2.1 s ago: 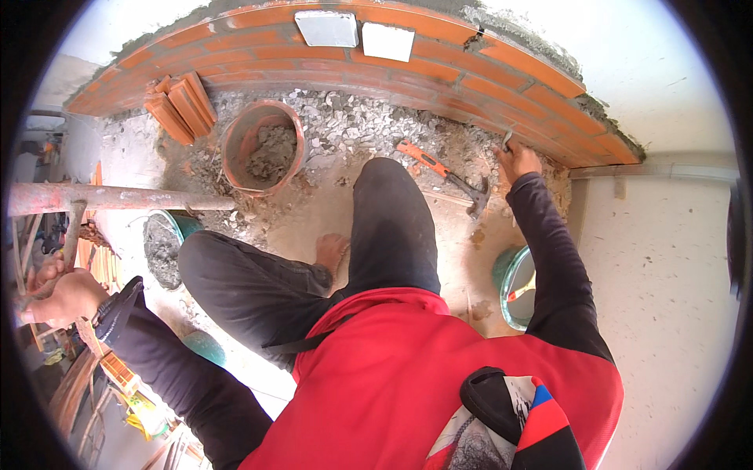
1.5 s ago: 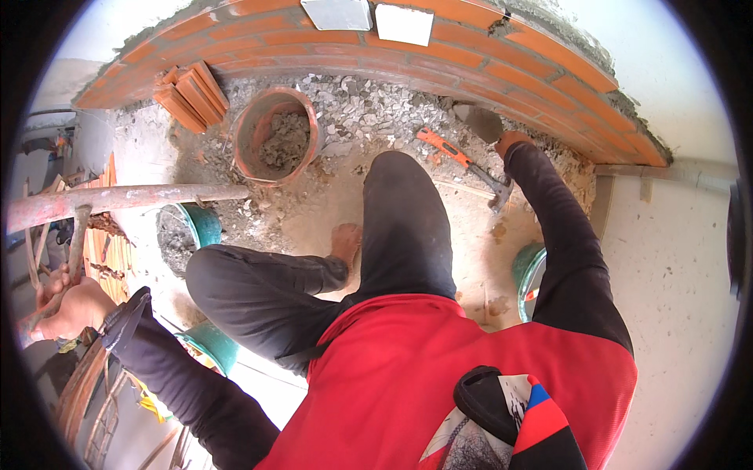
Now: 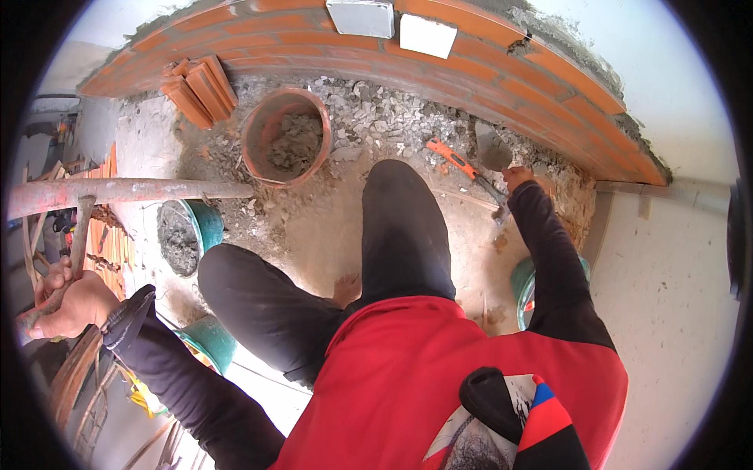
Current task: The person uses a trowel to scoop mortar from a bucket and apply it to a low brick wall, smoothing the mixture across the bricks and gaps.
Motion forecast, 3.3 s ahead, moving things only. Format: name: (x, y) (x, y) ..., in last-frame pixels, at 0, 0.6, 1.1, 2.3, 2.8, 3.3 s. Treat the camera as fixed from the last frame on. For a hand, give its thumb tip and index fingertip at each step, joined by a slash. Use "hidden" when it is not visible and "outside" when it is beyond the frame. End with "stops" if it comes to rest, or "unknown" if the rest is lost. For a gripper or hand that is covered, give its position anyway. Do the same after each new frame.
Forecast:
steel masonry trowel: (492, 150) (468, 136) (478, 145) (478, 115) (458, 133) (452, 115)
orange mortar bucket: (287, 137) (287, 137) (287, 137) (287, 137) (289, 138) (292, 195)
right hand: (500, 169)/(505, 177) (476, 149)/(480, 161) (488, 167)/(490, 177) (498, 146)/(505, 137) (474, 159)/(480, 153) (465, 138)/(470, 132)

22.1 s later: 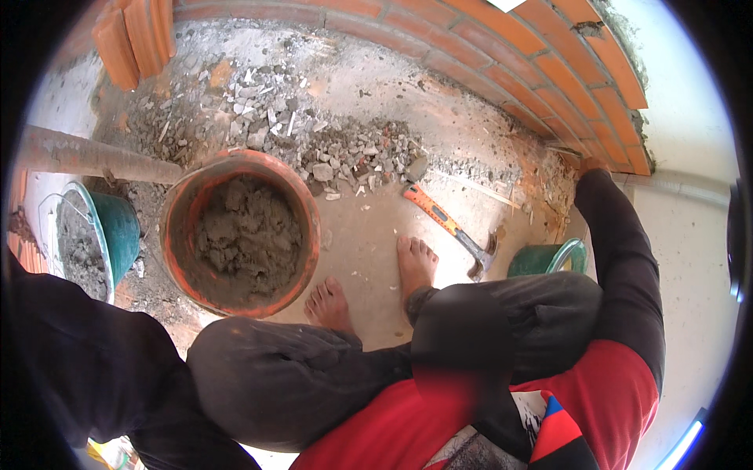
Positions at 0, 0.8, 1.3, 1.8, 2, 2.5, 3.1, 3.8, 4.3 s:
steel masonry trowel: (565, 153) (319, 162) (330, 203) (297, 195) (286, 219) (460, 128) (595, 61) (588, 80) (576, 72)
right hand: (565, 160)/(569, 153) (398, 177)/(414, 186) (390, 208)/(407, 206) (383, 223)/(376, 205) (347, 208)/(340, 198) (496, 171)/(496, 161) (611, 112)/(615, 116) (590, 125)/(591, 129) (576, 115)/(568, 120)

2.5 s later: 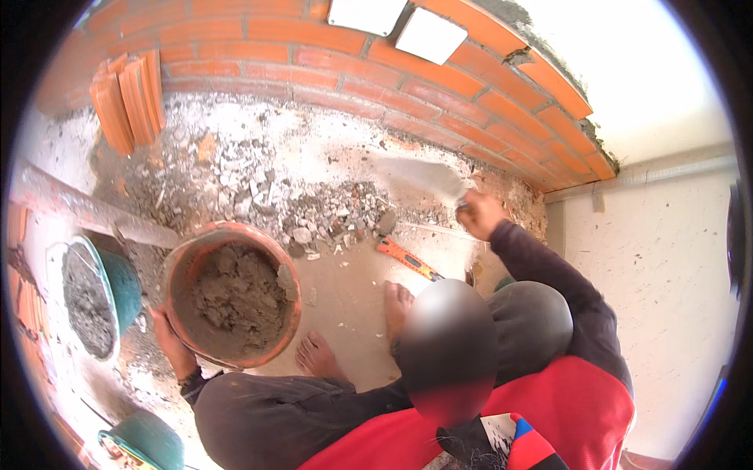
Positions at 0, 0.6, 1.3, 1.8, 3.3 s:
steel masonry trowel: (424, 180) (538, 86) (535, 106) (523, 102) (333, 222)
right hand: (461, 214)/(461, 204) (561, 131)/(567, 133) (543, 149)/(546, 152) (528, 144)/(524, 150) (411, 181)/(397, 166)

